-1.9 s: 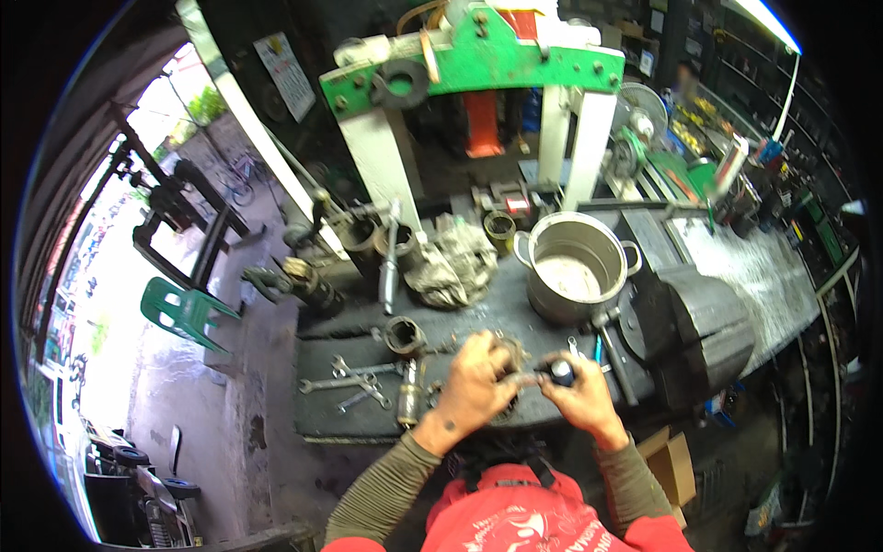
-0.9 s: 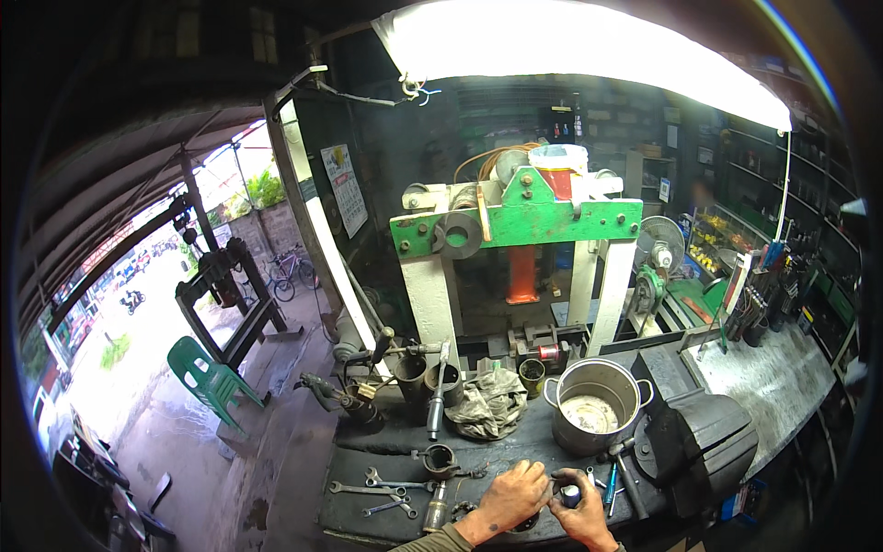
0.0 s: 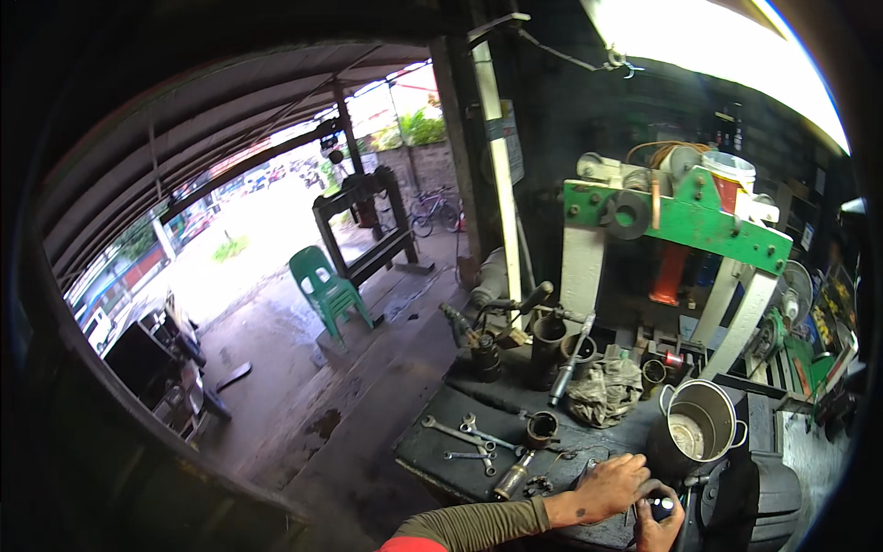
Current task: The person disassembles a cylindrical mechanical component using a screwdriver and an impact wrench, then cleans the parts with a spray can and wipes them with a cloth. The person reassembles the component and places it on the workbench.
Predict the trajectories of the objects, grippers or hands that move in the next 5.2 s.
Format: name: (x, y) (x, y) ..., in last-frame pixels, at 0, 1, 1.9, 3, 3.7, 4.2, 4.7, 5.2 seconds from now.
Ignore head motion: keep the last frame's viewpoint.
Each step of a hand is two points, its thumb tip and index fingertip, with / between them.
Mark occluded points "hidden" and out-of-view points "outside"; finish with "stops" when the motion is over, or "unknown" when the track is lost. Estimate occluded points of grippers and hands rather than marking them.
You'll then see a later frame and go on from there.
blue-handled screwdriver: (662, 508) (689, 495) (672, 470) (622, 463) (643, 464) (625, 442) (624, 436) (640, 476)
cast metal starter motor housing: (624, 502) (594, 499) (621, 500) (600, 490) (589, 484) (598, 486) (595, 486) (603, 482)
left hand: (648, 489)/(635, 483) (605, 493)/(634, 455) (620, 502)/(630, 449) (621, 507)/(625, 496) (636, 505)/(636, 488) (628, 520)/(634, 500) (632, 510)/(636, 490) (634, 499)/(649, 469)
right hand: (640, 500)/(650, 486) (669, 487)/(675, 492) (707, 438)/(672, 453) (680, 458)/(659, 474) (685, 443)/(665, 465) (674, 460)/(666, 481) (664, 447)/(652, 451) (646, 493)/(648, 460)

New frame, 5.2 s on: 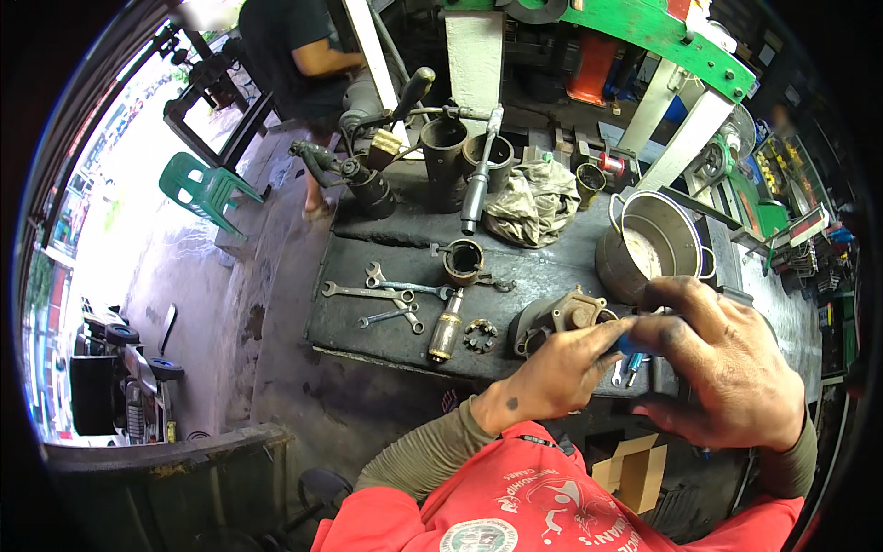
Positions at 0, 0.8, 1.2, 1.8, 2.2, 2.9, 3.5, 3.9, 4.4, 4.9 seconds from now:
blue-handled screwdriver: (629, 341) (642, 341) (645, 332) (642, 328) (666, 324) (561, 272) stops
blue-handled screwdriver: (635, 366) (635, 366) (635, 366) (635, 366) (635, 366) (635, 366) (635, 366) (635, 366) (640, 340) (645, 373)
left hand: (615, 360)/(631, 320) (613, 359)/(610, 336) (609, 349)/(607, 324) (598, 351)/(610, 324) (590, 352)/(602, 331) (590, 358)/(591, 343) (628, 367)/(612, 360) (622, 398)/(623, 369) (563, 347)/(577, 312) (537, 356)/(585, 300)
right hand: (651, 379)/(652, 330) (650, 381)/(642, 311) (660, 352)/(654, 300) (647, 368)/(648, 307) (737, 320)/(670, 282) (549, 240)/(559, 238) (635, 390)/(644, 358) (627, 378)/(628, 369) (625, 353)/(637, 345) (639, 384)/(632, 377)

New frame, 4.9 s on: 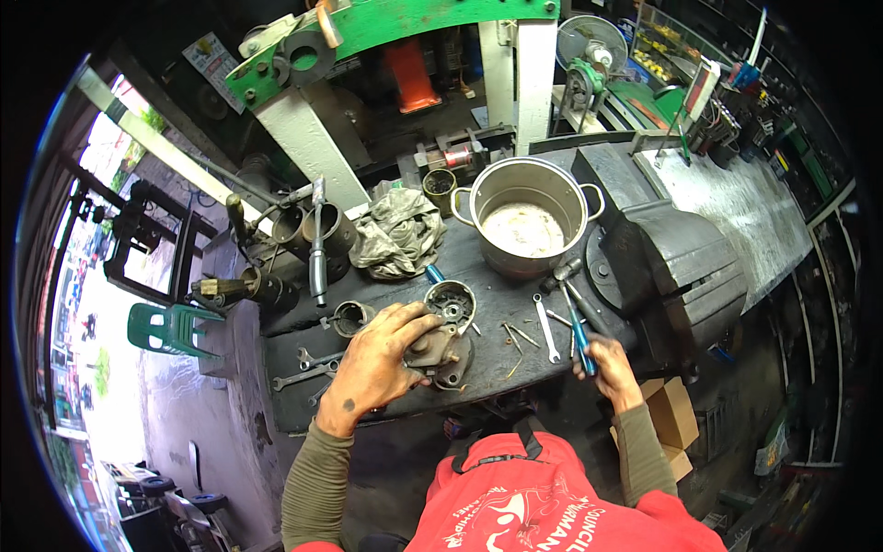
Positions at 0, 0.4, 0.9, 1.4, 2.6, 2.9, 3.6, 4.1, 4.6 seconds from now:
blue-handled screwdriver: (581, 338) (537, 400) (504, 391) (507, 400) (569, 309) stops
cast metal starter motor housing: (444, 331) (438, 330) (446, 346) (446, 346) (425, 336) (425, 336) (425, 336) (425, 336) (444, 336)
metal solenoid cover plate: (429, 346) (437, 338) (435, 343) (426, 335) (381, 381) (385, 351) (379, 352) (381, 365) (440, 354)
solenoid plunger with copper disc: hidden hidden hidden hidden (440, 339) (442, 338) (455, 309) (490, 306) (497, 316)
left hand: (426, 382)/(439, 316) (453, 371)/(428, 312) (435, 374)/(438, 304) (424, 376)/(441, 306) (389, 370)/(392, 356) (410, 340)/(406, 338) (401, 339)/(399, 335) (406, 357)/(393, 343) (446, 353)/(444, 332)
right hand: (585, 349)/(576, 345) (526, 409)/(539, 414) (495, 397)/(506, 404) (497, 405)/(507, 412) (467, 355)/(457, 321) (452, 359)/(446, 320) (455, 319)/(458, 300) (506, 300)/(496, 292) (517, 315)/(502, 298)

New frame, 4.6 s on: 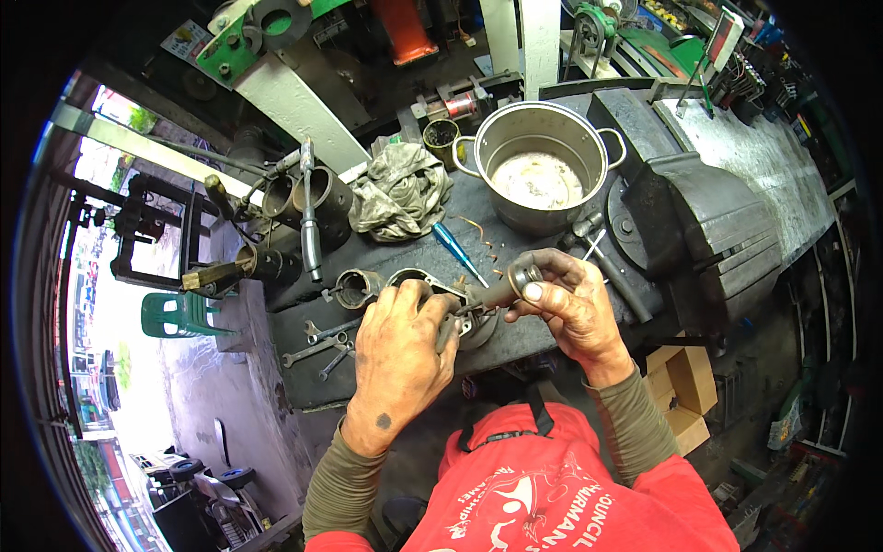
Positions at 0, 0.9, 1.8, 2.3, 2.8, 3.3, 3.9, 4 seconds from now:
metal solenoid cover plate: (447, 331) (526, 268) (494, 256) (501, 237) (514, 245) stops
solenoid plunger with copper disc: (510, 286) (639, 317) (642, 325) (654, 323) (638, 322) (614, 339) (600, 352) (598, 351)
left hand: (455, 328)/(451, 304) (539, 271)/(522, 267) (516, 253)/(477, 252) (522, 243)/(479, 218) (635, 345)/(633, 317) (588, 396)/(629, 370) (580, 392)/(582, 363) (580, 385)/(571, 355)
right hand: (533, 285)/(516, 263) (661, 326)/(643, 299) (667, 342)/(646, 295) (666, 349)/(662, 301) (650, 343)/(628, 292) (625, 352)/(613, 312) (610, 364)/(619, 323) (609, 365)/(622, 323)

